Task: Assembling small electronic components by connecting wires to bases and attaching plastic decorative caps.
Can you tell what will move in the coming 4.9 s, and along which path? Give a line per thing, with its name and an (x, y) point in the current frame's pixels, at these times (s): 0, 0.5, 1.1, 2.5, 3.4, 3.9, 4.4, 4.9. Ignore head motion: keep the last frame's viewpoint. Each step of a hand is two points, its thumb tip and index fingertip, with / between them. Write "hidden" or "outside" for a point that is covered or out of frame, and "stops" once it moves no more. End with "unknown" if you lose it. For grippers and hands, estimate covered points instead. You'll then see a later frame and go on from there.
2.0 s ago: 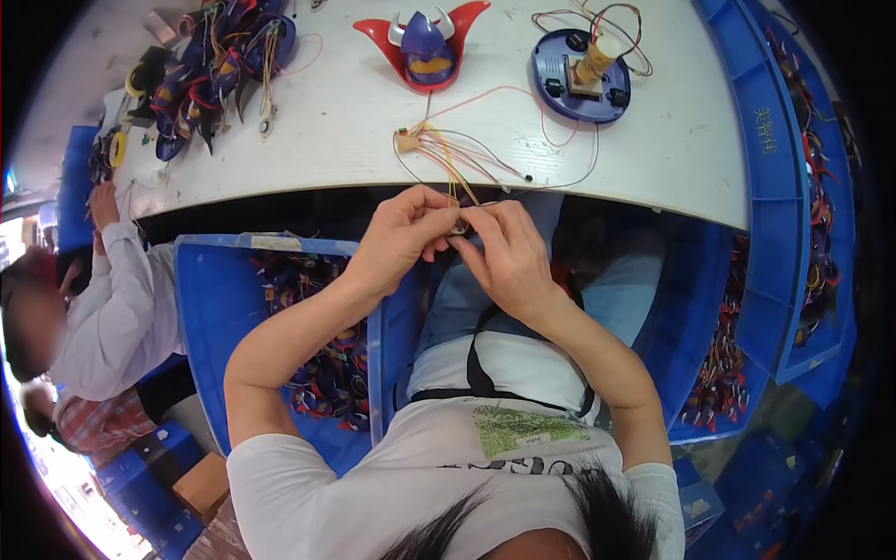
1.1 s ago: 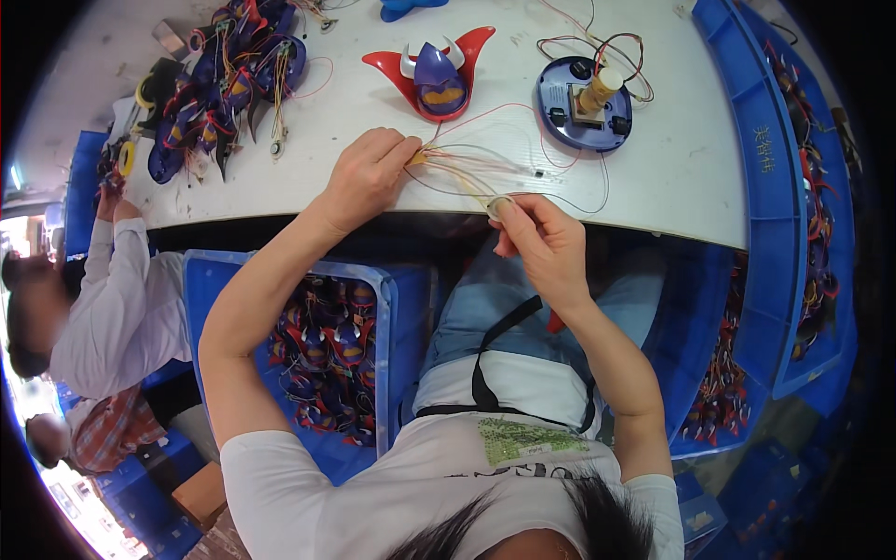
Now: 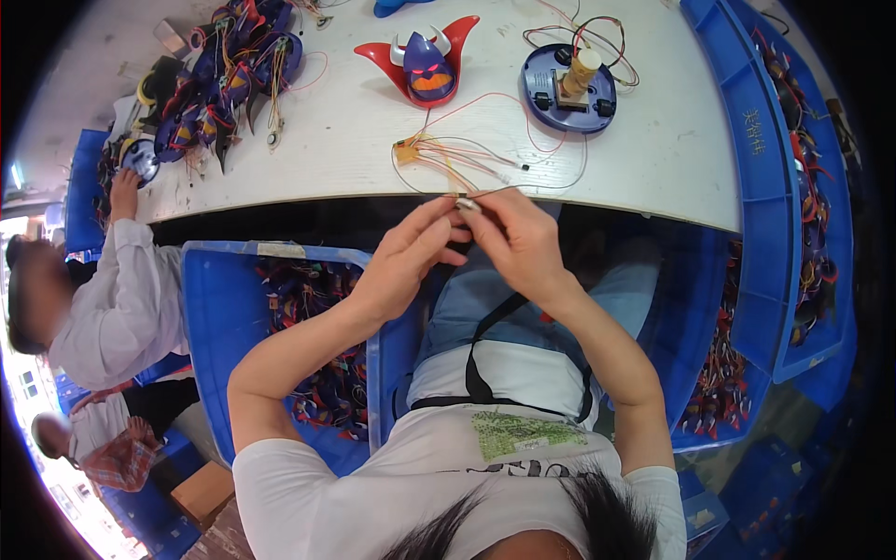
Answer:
wired test probe with tan handle: (578, 77) (578, 77) (578, 77) (578, 77) (578, 77) (577, 75) (636, 85) (671, 105)
left hand: (451, 233)/(455, 218) (444, 211)/(452, 204) (463, 232)/(455, 223) unknown
right hand: (475, 213)/(473, 198) (485, 242)/(484, 218) (468, 252)/(479, 233) (490, 237)/(492, 227) (505, 242)/(504, 232) (567, 86)/(572, 65) (628, 82)/(632, 71) (683, 88)/(696, 83)

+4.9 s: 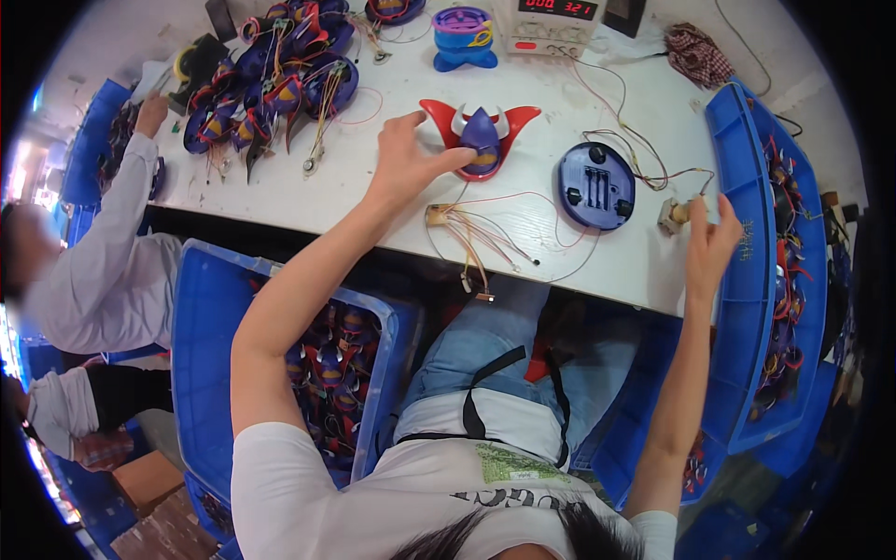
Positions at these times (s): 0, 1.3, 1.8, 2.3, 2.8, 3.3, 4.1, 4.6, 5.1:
purple horned toy head with red collar: (480, 140) (585, 163) (391, 142) (269, 310) hidden hidden hidden hidden hidden
round purple plastic base: (596, 186) (588, 205) (427, 181) (269, 324) hidden hidden hidden hidden hidden
wire harness with small circuit boards: (466, 232) (568, 237) (308, 258) hidden hidden hidden hidden hidden hidden
purple horned toy head with red collar: hidden hidden hidden hidden (805, 318) (792, 302) (830, 286) (846, 305) hidden
round purple plastic base: hidden hidden hidden hidden hidden (767, 329) (826, 333) hidden hidden
wire harness with small circuit boards: hidden hidden hidden hidden hidden hidden (796, 321) (835, 350) (838, 382)
left hand: (466, 143)/(425, 120) (588, 180)/(577, 155) (318, 192)/(359, 79) (277, 324)/(268, 307) (252, 263)/(243, 254) (792, 284)/(795, 277) (803, 291)/(815, 256) (816, 282)/(839, 244) unknown
right hand: (693, 201)/(705, 196) (627, 181)/(626, 174) (468, 98)/(486, 60) (440, 281)/(440, 261) (789, 390)/(796, 375) (785, 317)/(782, 321) (840, 351)/(840, 337) unknown

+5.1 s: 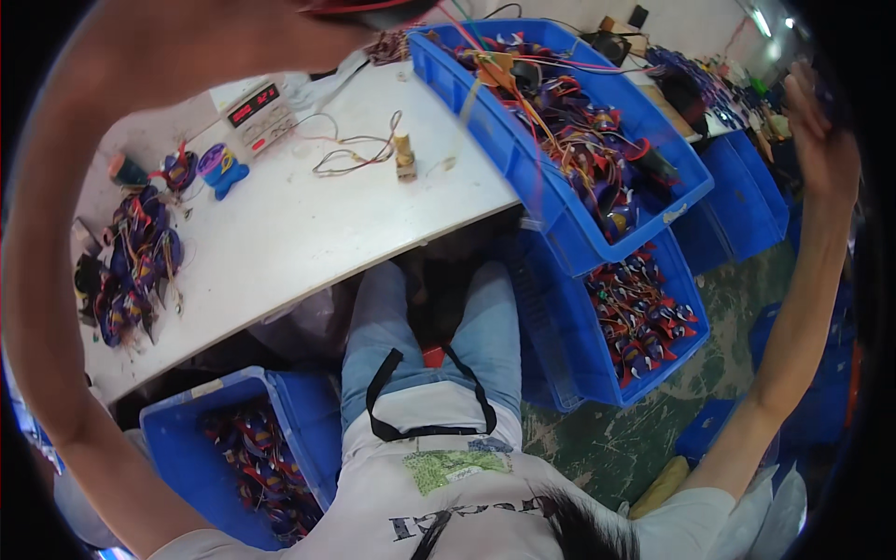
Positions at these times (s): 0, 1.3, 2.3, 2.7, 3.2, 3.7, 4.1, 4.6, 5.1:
wired test probe with tan handle: (405, 157) (405, 157) (405, 157) (405, 157) (371, 157) (346, 187) (346, 189) (335, 189) (335, 189)
purple horned toy head with red collar: (371, 7) (198, 115) (265, 212) (247, 212) (254, 215) stops
round purple plastic base: hidden (665, 35) (362, 210) (338, 198) (353, 202) stops
wire harness with small circuit boards: (501, 77) (235, 267) (266, 273) (266, 273) (266, 273) (266, 273) (266, 273) (266, 273) (288, 287)
left hand: (329, 80)/outside (176, 187)/(174, 44) (254, 219)/(269, 200) (297, 220)/(287, 196) (325, 213)/(323, 202) (328, 213)/(324, 198) (329, 214)/(322, 195) (240, 269)/(242, 258) (257, 304)/(251, 280)

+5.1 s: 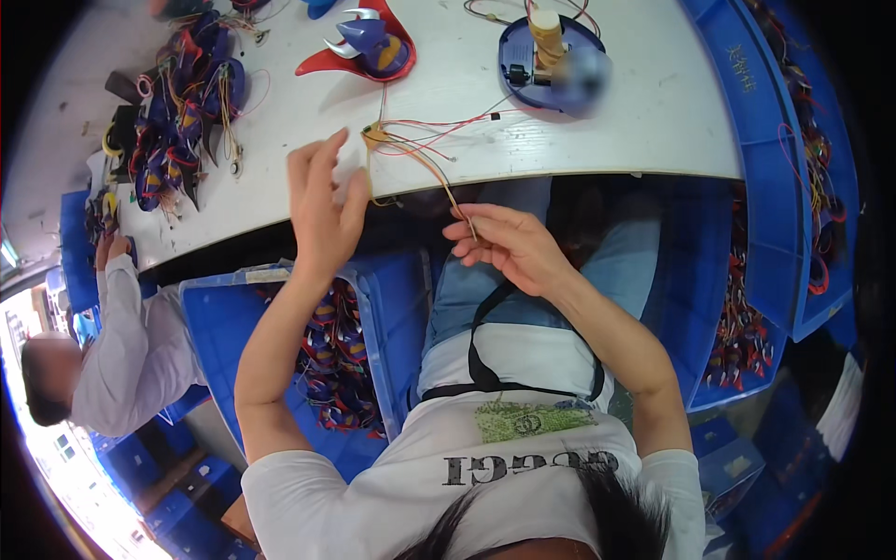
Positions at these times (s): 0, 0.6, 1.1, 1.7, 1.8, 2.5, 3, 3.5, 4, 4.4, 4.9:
wire harness with small circuit boards: (409, 151) (407, 151) (416, 147) (417, 137) (414, 133) (413, 133) (411, 130) (407, 127) (406, 130) (415, 130) (417, 132)
left hand: (362, 181)/(357, 144) (424, 236)/(411, 213) (383, 135)/(378, 116) (380, 125)/(376, 117) (381, 125)/(376, 121) (376, 129)/(373, 119) (377, 127)/(376, 118) (373, 129)/(372, 117) (412, 239)/(400, 210) (449, 225)/(465, 222) (473, 189)/(488, 193)
right hand: (480, 224)/(456, 212) (469, 240)/(459, 227) (477, 213)/(459, 200) (471, 205)/(456, 196) (468, 204)/(453, 195) (450, 219)/(434, 200) (396, 227)/(389, 225) (417, 236)/(411, 243) (428, 241)/(422, 241) (478, 227)/(481, 187) (501, 191)/(502, 168)

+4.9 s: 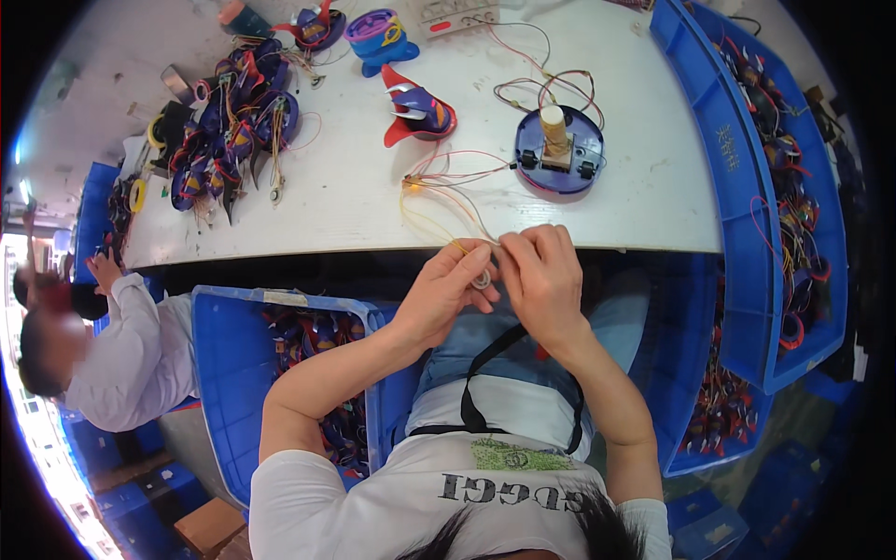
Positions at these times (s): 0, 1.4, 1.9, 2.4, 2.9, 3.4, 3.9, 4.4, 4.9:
wired test probe with tan handle: (554, 136) (554, 136) (554, 136) (554, 136) (554, 136) (551, 127) (558, 124) (633, 126) (631, 124)
round purple plastic base: (559, 151) (559, 151) (559, 151) (559, 151) (559, 151) (544, 147) (560, 132) (560, 149) (560, 149)
wire harness with small circuit boards: (441, 197) (436, 196) (433, 195) (432, 189) (434, 178) stops
left hand: (480, 253)/(492, 258) (469, 249)/(490, 256) (473, 246)/(491, 254) (466, 225)/(481, 236) (428, 222)/(420, 222) (559, 186)/(508, 94) (556, 179)/(520, 103) (515, 211)/(502, 145) (438, 159)/(392, 109)
right hand: (504, 256)/(506, 237) (489, 277)/(488, 268) (491, 273)/(487, 263) (486, 262)/(485, 248) (584, 176)/(589, 161) (546, 135)/(553, 123) (537, 147)/(542, 130) (630, 118)/(636, 111) (439, 229)/(424, 212)

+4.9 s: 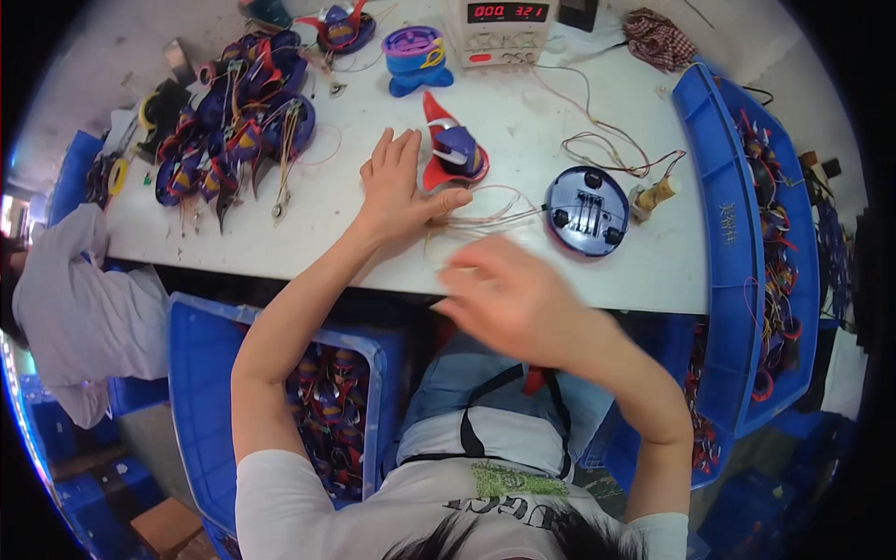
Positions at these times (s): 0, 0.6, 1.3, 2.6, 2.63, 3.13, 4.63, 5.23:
purple horned toy head with red collar: (455, 150) (456, 137) (556, 156) (186, 126) (195, 120) hidden hidden hidden
round purple plastic base: (587, 211) (587, 211) (587, 211) (192, 141) (200, 137) hidden hidden hidden
wire harness with small circuit boards: (469, 224) (493, 213) (607, 224) hidden hidden hidden hidden hidden
round purple plastic base: hidden hidden hidden hidden hidden (792, 359) (820, 369) hidden
left hand: (458, 199)/(418, 137) (470, 157)/(460, 126) (546, 175)/(553, 144) (179, 135)/(178, 128) (186, 127)/(185, 120) (191, 87)/(168, 92) unknown
right hand: (474, 286)/(465, 269) (435, 230)/(440, 215) (620, 185)/(622, 169) (477, 234)/(487, 216) (475, 234)/(486, 217) (547, 282)/(572, 249) (833, 377)/(828, 383) unknown

